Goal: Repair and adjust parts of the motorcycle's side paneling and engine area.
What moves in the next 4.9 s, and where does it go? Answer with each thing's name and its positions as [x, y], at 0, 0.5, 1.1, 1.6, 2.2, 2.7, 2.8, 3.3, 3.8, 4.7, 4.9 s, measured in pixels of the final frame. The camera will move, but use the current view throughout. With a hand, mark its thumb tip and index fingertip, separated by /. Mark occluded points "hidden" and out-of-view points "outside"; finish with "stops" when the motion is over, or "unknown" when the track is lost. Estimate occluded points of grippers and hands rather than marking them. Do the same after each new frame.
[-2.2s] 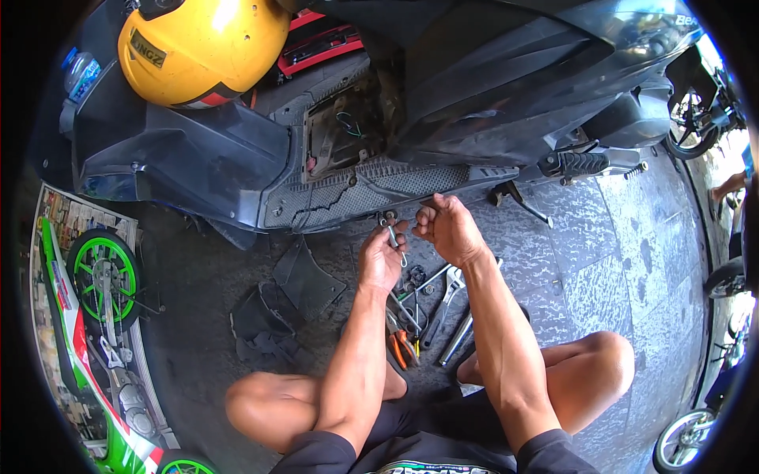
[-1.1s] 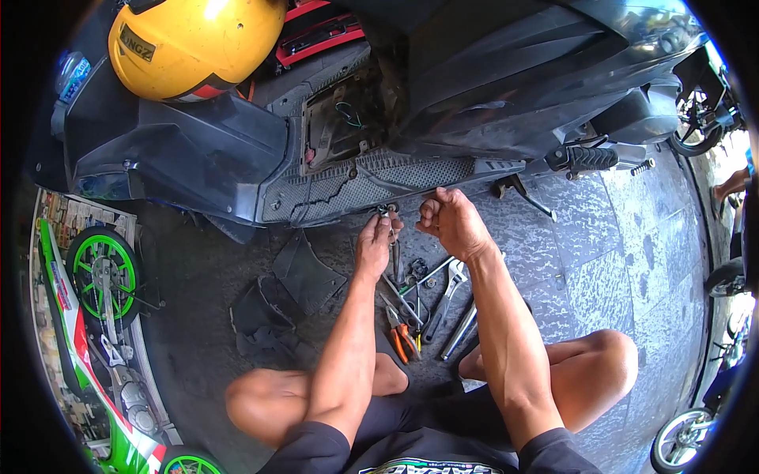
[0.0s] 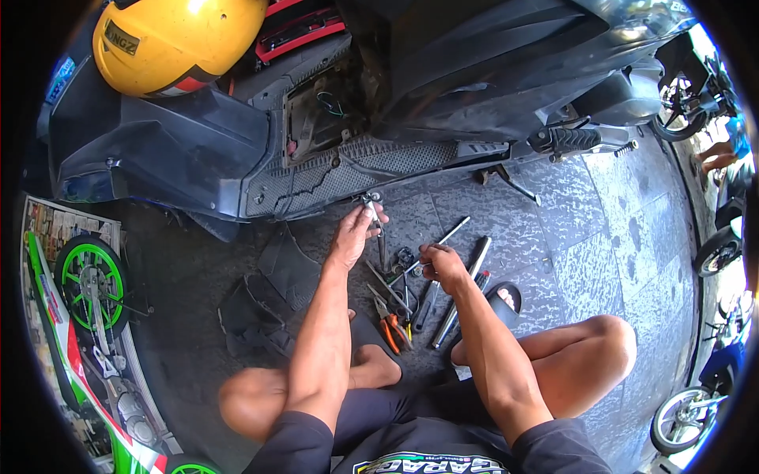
small metal spring: [372, 214] [365, 214] [354, 219] [353, 222] [360, 220] [369, 217] [370, 214] [373, 206] [383, 231] [374, 294] [373, 296]
orange-handled pliers: [390, 325] [390, 325] [390, 325] [390, 325] [390, 325] [390, 325] [390, 325] [393, 324] [397, 322] [421, 330] [430, 330]
left hand: [369, 208]/[380, 209] [363, 209]/[374, 211] [349, 215]/[357, 213] [348, 218]/[357, 218] [353, 216]/[362, 215] [365, 212]/[374, 211] [367, 210]/[377, 209] [372, 209]/[381, 213] [384, 235]/[386, 236] [385, 312]/[385, 305] [396, 321]/[391, 309]
right hand: [426, 251]/[420, 250] [427, 245]/[422, 243] [383, 241]/[375, 241] [377, 235]/[367, 236] [409, 236]/[402, 234] [446, 245]/[441, 244] [453, 252]/[450, 252] [399, 334]/[410, 326] [403, 334]/[408, 333] [449, 364]/[448, 350] [453, 352]/[442, 328]

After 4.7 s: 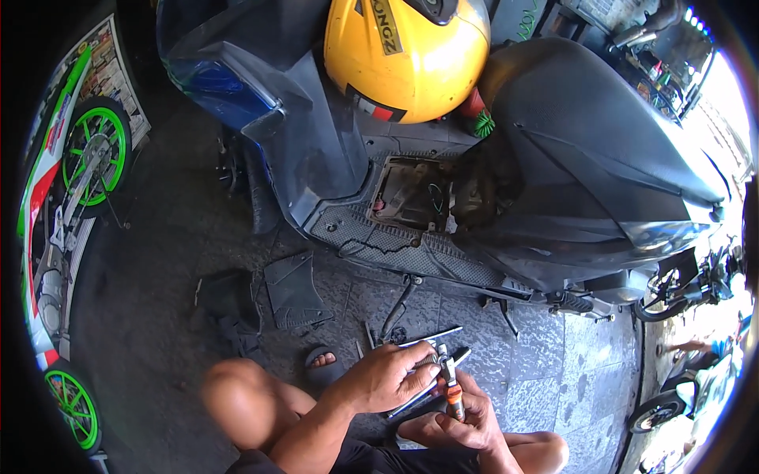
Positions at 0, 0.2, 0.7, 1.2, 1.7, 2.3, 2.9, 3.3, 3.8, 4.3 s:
small metal spring: [429, 352] [428, 353] [447, 410] [441, 445] [437, 444] [436, 432] [409, 292] [407, 285] [408, 285] [429, 308]
orange-handled pliers: [452, 386] [457, 389] [465, 409] [454, 438] [452, 439] [450, 431] [475, 389] [473, 393] [466, 392] [474, 382]
left hand: [436, 366]/[431, 362] [442, 375]/[435, 366] [454, 425]/[446, 403] [447, 455]/[427, 436] [450, 455]/[420, 440] [449, 444]/[425, 430] [410, 298]/[407, 297] [410, 285]/[406, 285] [410, 286]/[407, 284] [428, 310]/[431, 312]
right hand: [443, 421]/[442, 412] [446, 415]/[446, 395] [458, 419]/[481, 382] [452, 446]/[453, 403] [453, 450]/[449, 414] [449, 441]/[454, 407] [463, 419]/[462, 388] [461, 423]/[460, 389] [454, 421]/[454, 389] [466, 417]/[467, 374]

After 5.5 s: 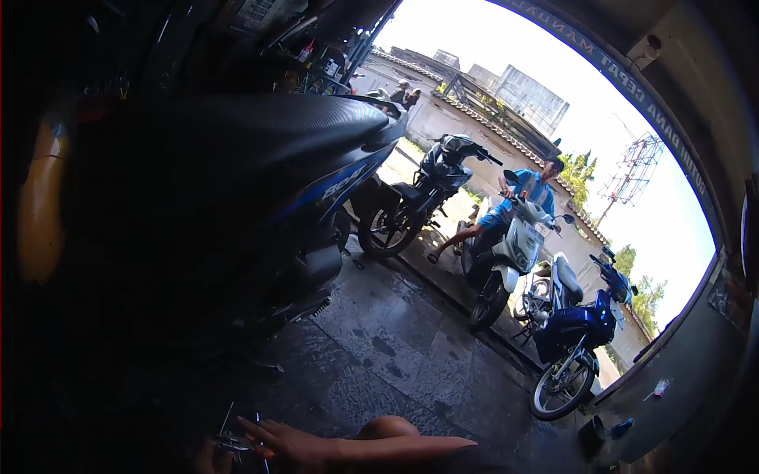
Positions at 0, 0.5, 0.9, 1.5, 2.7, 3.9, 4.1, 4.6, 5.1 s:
small metal spring: hidden hidden hidden hidden hidden [214, 419] [168, 415] [160, 407] [161, 406]
orange-handled pliers: [247, 446] [251, 451] [258, 458] [263, 456] [260, 455] [245, 431] [239, 440] [236, 439] [227, 442]
left hand: [230, 451]/[218, 440] [243, 459]/[232, 450] [253, 465]/[238, 453] [254, 461]/[243, 454] [246, 454]/[233, 449] [221, 428]/[215, 421] [175, 417]/[171, 416] [161, 406]/[158, 405] [163, 407]/[160, 406]
right hand: [273, 463]/[241, 415] [275, 465]/[247, 427] [278, 471]/[255, 441] [291, 470]/[266, 446] [269, 462]/[265, 449] [292, 455]/[266, 414] [293, 457]/[262, 418] [293, 459]/[259, 420] [289, 462]/[261, 438]

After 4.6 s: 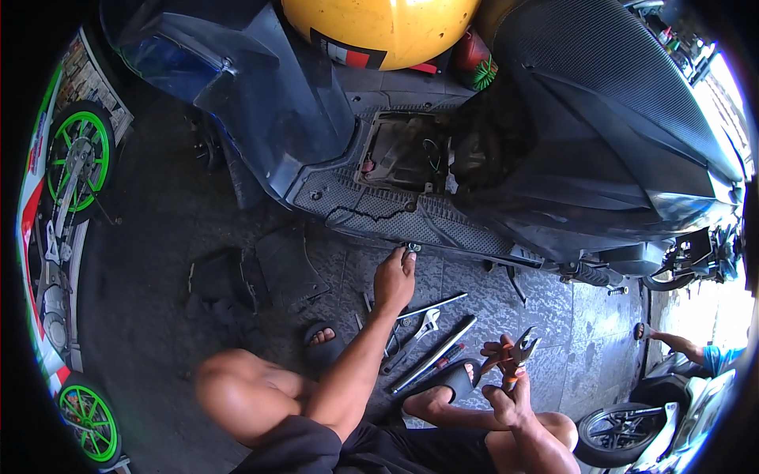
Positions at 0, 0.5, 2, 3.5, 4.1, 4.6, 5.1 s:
orange-handled pliers: [516, 358] [501, 352] [375, 374] [370, 386] [370, 386] [370, 386] hidden
red and black screwdriver: [444, 361] [444, 361] [444, 361] [462, 307] [436, 282] [441, 283] hidden
left hand: [412, 253]/[406, 249] [412, 255]/[407, 251] [409, 256]/[406, 255] [416, 255]/[410, 259] [416, 256]/[410, 259] [414, 256]/[406, 258] [397, 269]/[390, 263]
right hand: [488, 390]/[504, 339] [480, 388]/[484, 352] [368, 386]/[374, 375] [458, 318]/[464, 306] [437, 288]/[444, 282] stops

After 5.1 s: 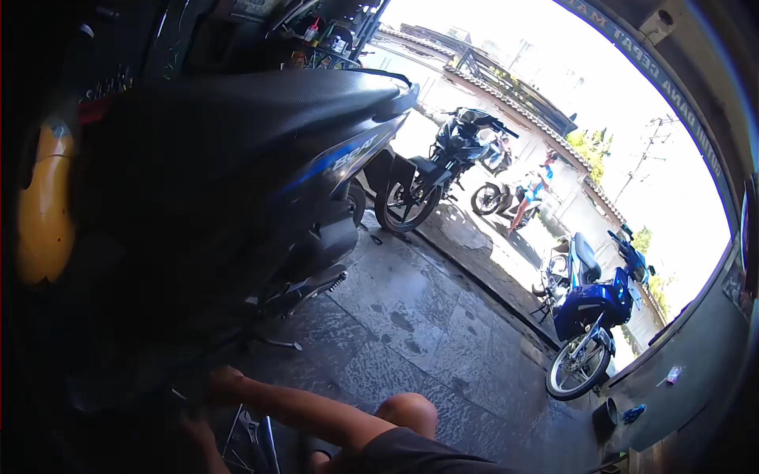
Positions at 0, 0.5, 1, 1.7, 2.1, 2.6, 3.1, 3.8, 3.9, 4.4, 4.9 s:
red and black screwdriver: hidden hidden hidden hidden hidden [225, 398] [224, 404] [219, 409] [219, 407] [221, 411] [223, 420]
left hand: [192, 406]/[187, 405] [202, 409]/[202, 409] [206, 408]/[213, 410] [209, 404]/[222, 409] [212, 402]/[228, 408] [218, 399]/[234, 405] [228, 402]/[236, 406] [217, 412]/[204, 438] [219, 410]/[204, 435] [219, 411]/[206, 434] [219, 416]/[205, 434]
right hand: [213, 401]/[219, 396] [213, 402]/[216, 396] [212, 400]/[217, 394] [214, 400]/[220, 394] [216, 399]/[221, 393] [231, 404]/[229, 397] [229, 407]/[229, 399] [223, 409]/[232, 404] [224, 410]/[232, 406] [224, 415]/[233, 411] [221, 422]/[230, 422]

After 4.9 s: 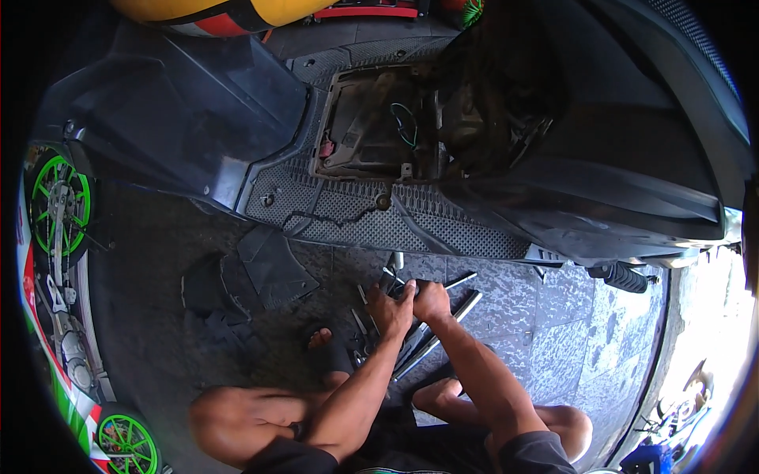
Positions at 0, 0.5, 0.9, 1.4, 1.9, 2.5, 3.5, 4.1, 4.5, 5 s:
orange-handled pliers: hidden hidden [377, 392] [377, 392] [376, 387] [375, 381] [409, 357] [394, 310] stops
red and black screwdriver: [414, 290] [412, 300] [408, 322] [413, 350] [431, 378] [406, 401] stops
left hand: [412, 283]/[376, 283] [409, 287]/[382, 283] [405, 283]/[383, 277] [369, 285]/[365, 288] [386, 291]/[380, 287] [384, 268]/[378, 261] [378, 255]/[385, 262] [391, 261]/[402, 266] [396, 262]/[416, 265] [399, 259]/[414, 261]
right hand: [406, 287]/[414, 289] [398, 298]/[404, 306] [396, 312]/[400, 317] [412, 328]/[421, 331] [422, 356]/[424, 363] [368, 369]/[375, 371] [404, 351]/[396, 326] [413, 308]/[398, 294] [411, 309]/[391, 288] [422, 300]/[388, 283]

